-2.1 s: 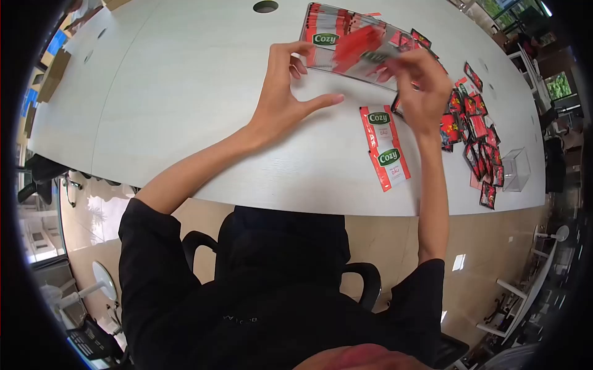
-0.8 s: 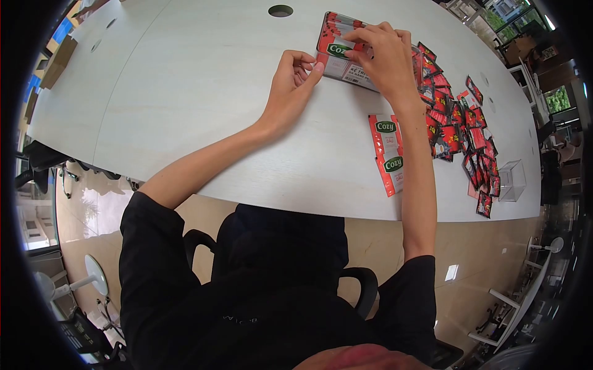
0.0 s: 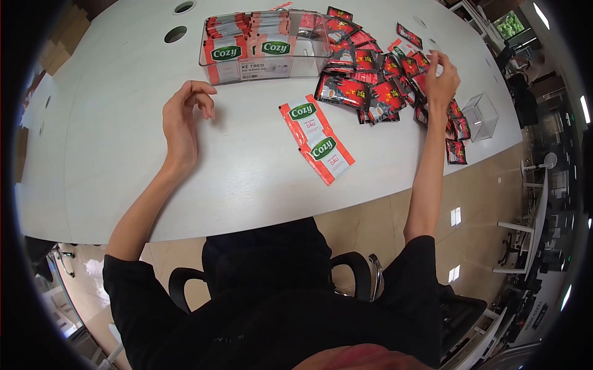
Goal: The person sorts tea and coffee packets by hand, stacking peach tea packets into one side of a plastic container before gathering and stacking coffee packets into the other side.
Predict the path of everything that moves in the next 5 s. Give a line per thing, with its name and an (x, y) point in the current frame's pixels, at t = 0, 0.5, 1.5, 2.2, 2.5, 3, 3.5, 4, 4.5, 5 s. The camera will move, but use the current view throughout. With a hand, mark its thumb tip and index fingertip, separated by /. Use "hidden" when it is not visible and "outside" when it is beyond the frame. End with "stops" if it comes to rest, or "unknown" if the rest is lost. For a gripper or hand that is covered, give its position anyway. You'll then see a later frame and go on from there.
red Cozy tea packet: (403, 49) (400, 51) (347, 34) (220, 55) (217, 63) (216, 60) hidden hidden hidden hidden
right hand: (434, 53)/(432, 52) (390, 60)/(395, 58) (361, 39)/(361, 24) (240, 36)/(241, 30) (237, 49)/(234, 40) (235, 64)/(226, 46) (192, 110)/(169, 101) unknown

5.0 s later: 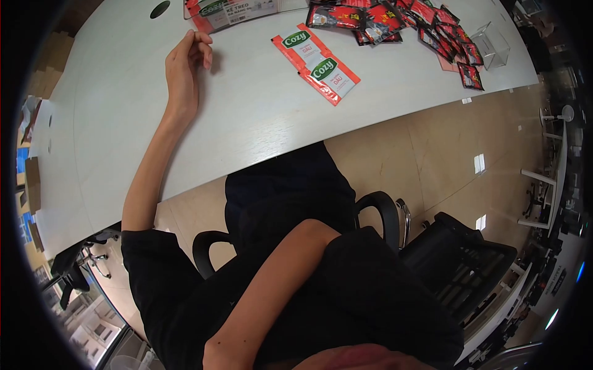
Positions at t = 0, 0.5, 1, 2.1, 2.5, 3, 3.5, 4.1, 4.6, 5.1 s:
red Cozy tea packet: (330, 78) (330, 78) (330, 78) outside (205, 3) (203, 5) (205, 5) (202, 6) (204, 8) (208, 16)
red Cozy tea packet: (302, 48) (302, 48) (302, 48) (257, 60) (230, 37) (170, 29) stops
left hand: (191, 31)/(210, 44) (192, 33)/(212, 46) (194, 30)/(213, 44) (253, 70)/(231, 46) (229, 46)/(210, 32) (170, 31)/(165, 35) (159, 33)/(161, 36) stops
right hand: outside outside outside outside outside (218, 3)/outside outside outside (204, 9)/outside (207, 15)/outside

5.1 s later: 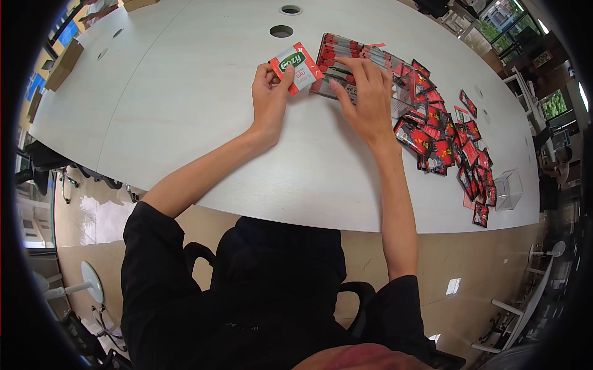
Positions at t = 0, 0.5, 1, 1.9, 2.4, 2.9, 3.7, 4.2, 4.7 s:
red Cozy tea packet: (296, 68) (295, 61) (294, 57) (392, 65) (337, 73) (332, 81) hidden hidden hidden
left hand: (289, 64)/(286, 69) (291, 59)/(282, 58) (291, 56)/(281, 53) (309, 75)/(297, 67) (313, 79)/(308, 71) (317, 82)/(308, 68) (325, 88)/(315, 67) stops
right hand: (337, 83)/(342, 61) (342, 81)/(341, 62) (343, 81)/(348, 55) (411, 67)/(414, 66) (355, 80)/(357, 67) (350, 80)/(348, 68) (333, 87)/(349, 63) (335, 88)/(353, 59) (338, 85)/(352, 57)

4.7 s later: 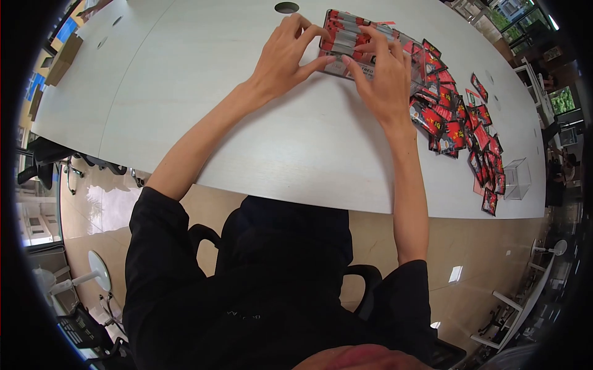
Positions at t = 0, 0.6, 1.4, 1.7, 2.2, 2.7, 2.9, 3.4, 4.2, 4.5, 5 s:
clear plastic container: (371, 51) (371, 51) (373, 54) (373, 55) (371, 53) (370, 54) (373, 56) (375, 58) (381, 59) stops
left hand: (331, 61)/(324, 38) (336, 62)/(316, 14) (340, 73)/(315, 28) (343, 81)/(321, 36) (340, 82)/(319, 38) (338, 79)/(319, 41) (341, 85)/(329, 45) (339, 86)/(329, 43) (343, 87)/(330, 43) (345, 77)/(333, 27) (343, 77)/(343, 33)
right hand: (348, 59)/(363, 30) (359, 50)/(374, 26) (352, 53)/(377, 29) (353, 44)/(373, 30) (346, 48)/(359, 34) (357, 42)/(369, 31) (357, 42)/(370, 34) (360, 30)/(367, 37) (390, 29)/(392, 27) (419, 48)/(410, 38) (419, 55)/(416, 37)

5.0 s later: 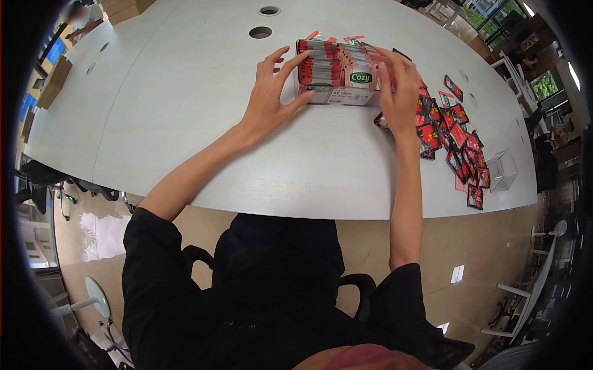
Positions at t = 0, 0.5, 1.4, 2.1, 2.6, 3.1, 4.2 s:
bunch of pink Cozy peach tea packets: hidden hidden hidden (472, 129) (474, 128) (482, 113) (315, 80)
left hand: (312, 96)/(308, 55) (316, 97)/(296, 56) (277, 60)/(276, 64) (273, 64)/(278, 67) (273, 66)/(277, 67) (275, 65)/(276, 67) (301, 88)/(305, 98)
right hand: (381, 66)/(378, 49) (365, 82)/(373, 66) (436, 81)/(445, 73) (460, 121)/(478, 125) (458, 125)/(481, 123) (481, 112)/(490, 115) (358, 83)/(369, 83)

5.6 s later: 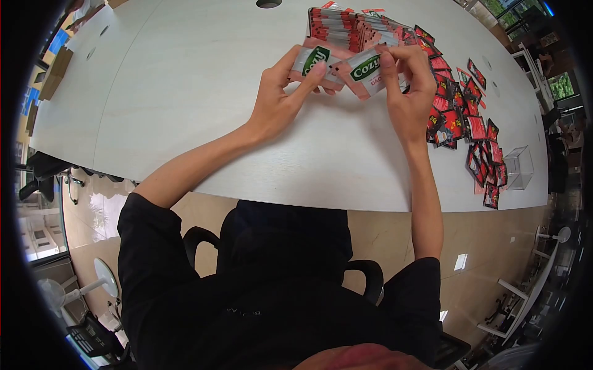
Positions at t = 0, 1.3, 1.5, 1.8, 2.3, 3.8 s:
bunch of pink Cozy peach tea packets: (341, 69) (405, 44) (395, 48) (383, 52) stops
left hand: (319, 60)/(326, 55) (346, 109)/(328, 60) (343, 101)/(328, 57) (343, 100)/(330, 60) (339, 92)/(327, 59) (309, 49)/(296, 48)
right hand: (377, 56)/(377, 55) (413, 55)/(418, 38) (410, 51)/(406, 34) (404, 51)/(401, 30) (385, 60)/(381, 41) (370, 54)/(381, 18)

